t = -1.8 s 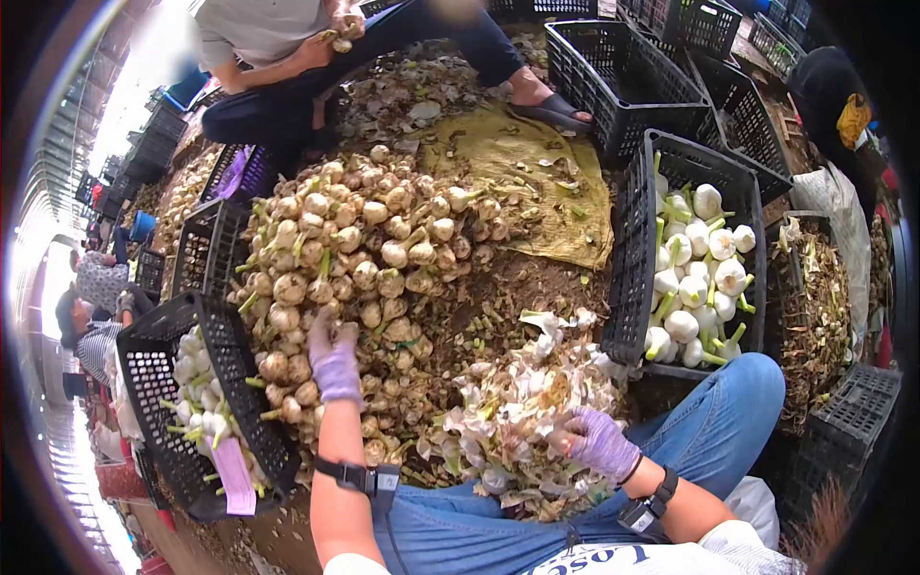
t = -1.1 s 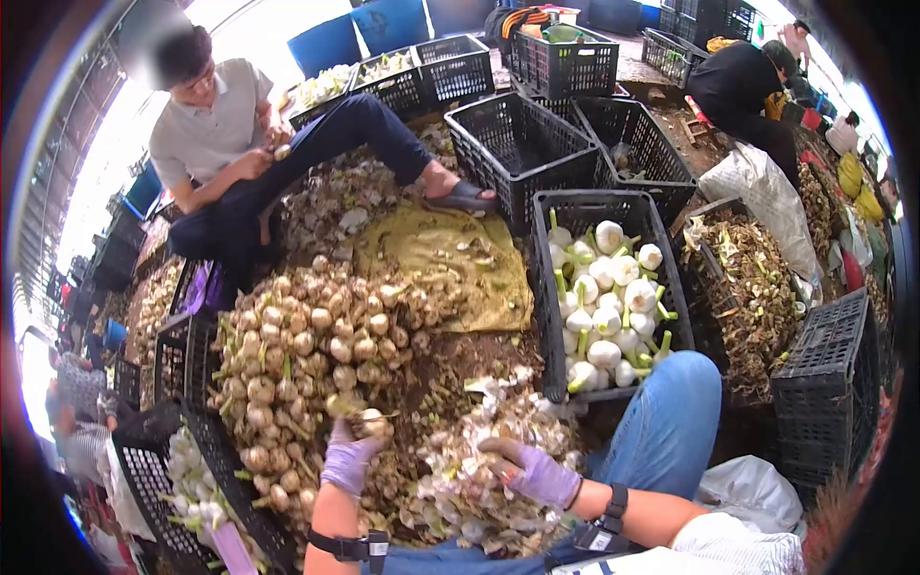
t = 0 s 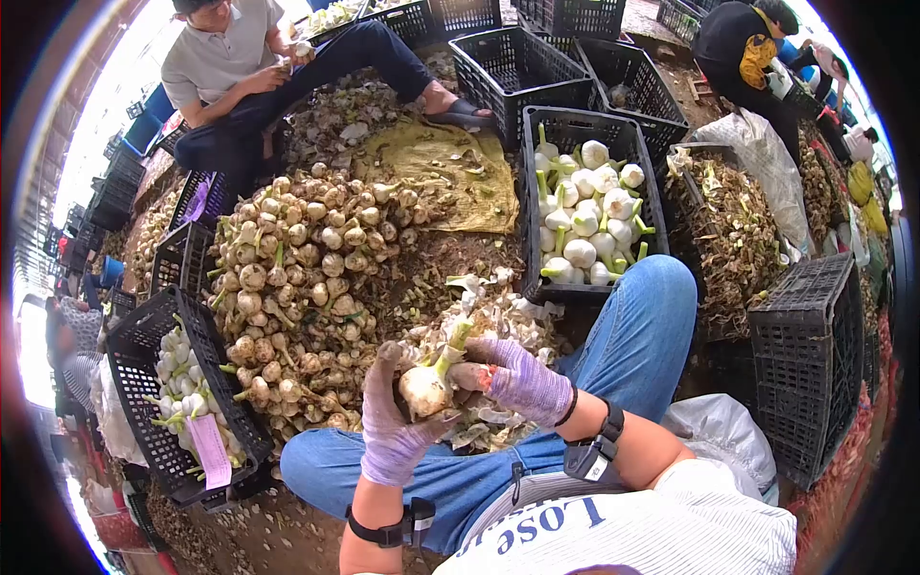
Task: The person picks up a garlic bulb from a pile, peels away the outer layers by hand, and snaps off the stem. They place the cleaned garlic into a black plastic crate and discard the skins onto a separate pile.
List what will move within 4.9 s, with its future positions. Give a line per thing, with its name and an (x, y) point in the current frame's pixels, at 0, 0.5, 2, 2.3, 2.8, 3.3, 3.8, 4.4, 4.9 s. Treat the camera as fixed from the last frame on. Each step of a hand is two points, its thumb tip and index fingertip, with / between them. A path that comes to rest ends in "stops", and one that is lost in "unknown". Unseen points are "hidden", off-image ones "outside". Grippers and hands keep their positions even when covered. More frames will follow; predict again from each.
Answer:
garlic bulb with green stem: (425, 388) (428, 387) (425, 398) (443, 382) (439, 380) (437, 385) (401, 364) (441, 354) hidden
small orange-handled knife: (487, 378) (484, 379) (474, 399) (476, 371) (513, 334) (543, 305) (474, 405) (471, 366) (493, 349)
left hand: (459, 422)/(395, 350) (458, 418)/(406, 350) (391, 364)/(452, 375) (424, 372)/(424, 356) (435, 400)/(426, 354) (426, 415)/(415, 402) (386, 387)/(386, 355) (416, 363)/(413, 350) (427, 245)/(416, 221)
right hand: (459, 374)/(443, 367) (459, 375)/(447, 372) (465, 389)/(451, 370) (470, 365)/(456, 357) (494, 347)/(466, 346) (516, 303)/(496, 287) (457, 384)/(455, 335) (457, 366)/(452, 354) (480, 345)/(476, 337)

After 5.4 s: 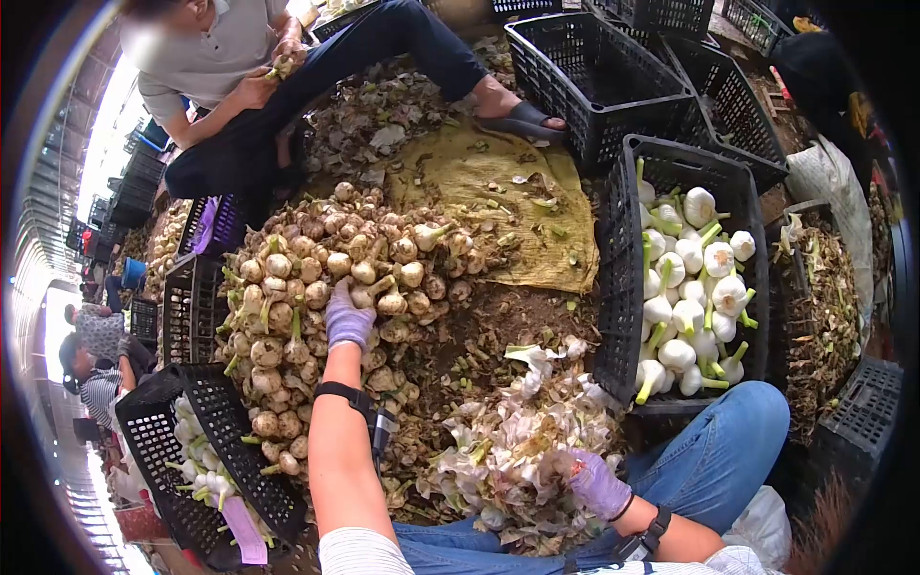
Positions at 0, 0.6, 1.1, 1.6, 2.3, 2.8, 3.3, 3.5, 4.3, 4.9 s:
large garlic bulb with green stem: (361, 296) outside outside outside outside (506, 567) outside (505, 557) (490, 562) (491, 516)
small orange-handled knife: (575, 467) (550, 566) outside (581, 556) outside outside outside outside (681, 554) outside
left hand: (372, 307)/(347, 280) (521, 569)/(473, 573) outside/(483, 574) outside/(475, 563) outside outside/(484, 543) outside/(500, 564) outside/(503, 548) outside outside/(467, 567)
right hand: (552, 473)/(544, 463) (523, 565)/(513, 534) outside (555, 572)/(525, 562) outside/(533, 574) outside/(526, 564) outside outside/(534, 563) (656, 552)/(669, 508) outside/(556, 570)

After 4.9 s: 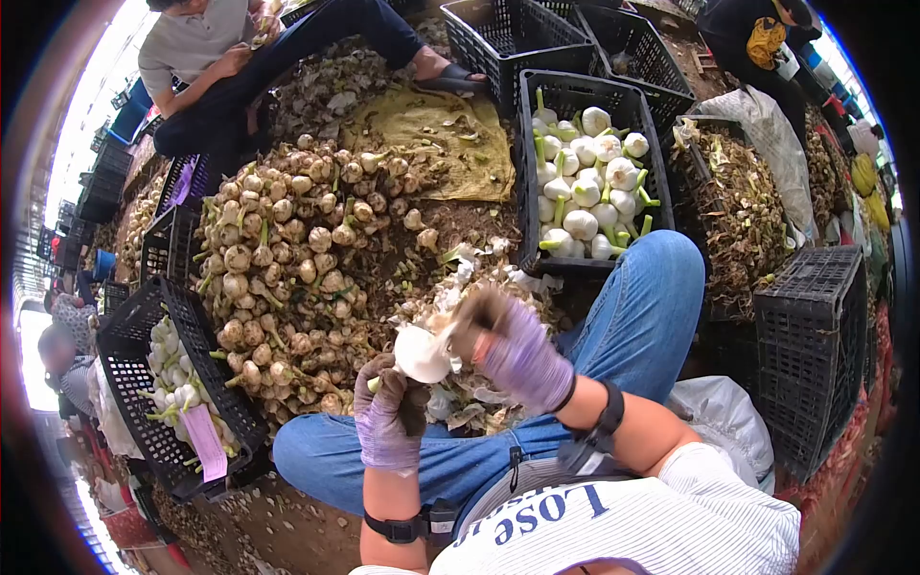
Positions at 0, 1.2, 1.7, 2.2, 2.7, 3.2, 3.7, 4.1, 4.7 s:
large garlic bulb with green stem: (421, 354) (586, 191) stops
small garlic bulb with green stem: (427, 237) (427, 237) (429, 232) (443, 294) (433, 366) (435, 373) (426, 370) (441, 360) (403, 332)
small orange-handled knife: (482, 346) (493, 321) (507, 295) (494, 300) (480, 359) (480, 361) (473, 367) (487, 338) (567, 288)
left hand: (387, 375)/(389, 358) (430, 236)/(419, 215) (438, 237)/(420, 227) (469, 321)/(428, 275) (462, 397)/(415, 343) (465, 400)/(418, 357) (381, 347)/(439, 344) (435, 366)/(425, 342) (389, 369)/(376, 357)
right hand: (459, 348)/(461, 322) (480, 317)/(479, 313) (485, 287)/(478, 296) (473, 281)/(461, 290) (455, 353)/(454, 352) (452, 352)/(447, 347) (458, 367)/(446, 339) (467, 347)/(444, 337) (548, 269)/(532, 241)

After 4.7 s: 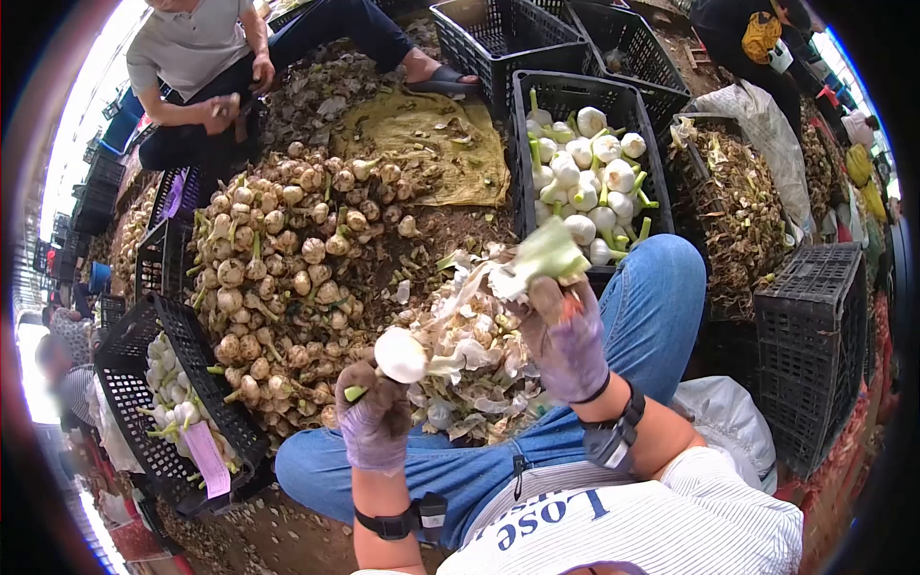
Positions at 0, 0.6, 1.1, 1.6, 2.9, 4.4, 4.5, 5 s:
small garlic bulb with green stem: (401, 355) (431, 362) (369, 291) hidden (425, 449) (424, 422) (425, 422) (434, 418)
garlic bulb with short stem: (407, 226) (407, 226) (407, 226) (410, 220) (417, 408) (418, 379) (424, 377) (432, 377)
small orange-handled knife: (569, 306) (490, 329) (471, 322) (478, 301) (465, 406) (477, 396) (515, 352) (471, 398)
left hand: (388, 393)/(374, 381) (400, 363)/(411, 344) (355, 268)/(363, 272) (416, 223)/(404, 217) (369, 390)/(434, 387) (381, 382)/(412, 360) (382, 383)/(412, 361) (406, 390)/(400, 376)
right hand: (549, 288)/(531, 257) (461, 329)/(458, 313) (464, 312)/(458, 304) (471, 289)/(473, 289) (453, 396)/(434, 373) (450, 390)/(439, 363) (467, 353)/(442, 340) (452, 392)/(449, 346)

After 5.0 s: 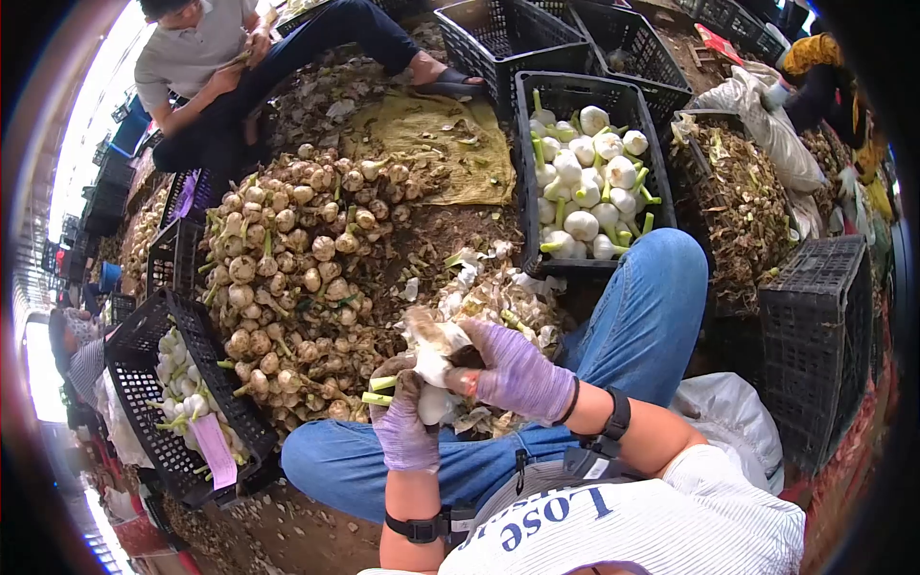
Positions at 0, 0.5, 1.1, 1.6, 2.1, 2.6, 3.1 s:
small garlic bulb with green stem: (436, 404) (177, 364) hidden hidden hidden hidden hidden
garlic bulb with short stem: (434, 364) (163, 404) hidden hidden hidden hidden hidden
small orange-handled knife: (471, 384) (491, 342) hidden hidden hidden hidden hidden
black plastic crate with pink tag: (188, 397) (188, 397) (183, 403) (181, 404) (166, 417) (162, 398) (162, 398)
left hand: (409, 376)/(404, 363) (151, 404)/(169, 379) (193, 503)/(188, 502) (203, 509)/(203, 508) (205, 522)/(188, 518) (177, 428)/(187, 429) (118, 383)/(144, 366)
right hand: (453, 377)/(450, 333) (472, 340)/(479, 337) (502, 310)/(497, 306) (445, 249)/(415, 277) (441, 289)/(434, 287) (418, 312)/(422, 299) (485, 308)/(483, 292)

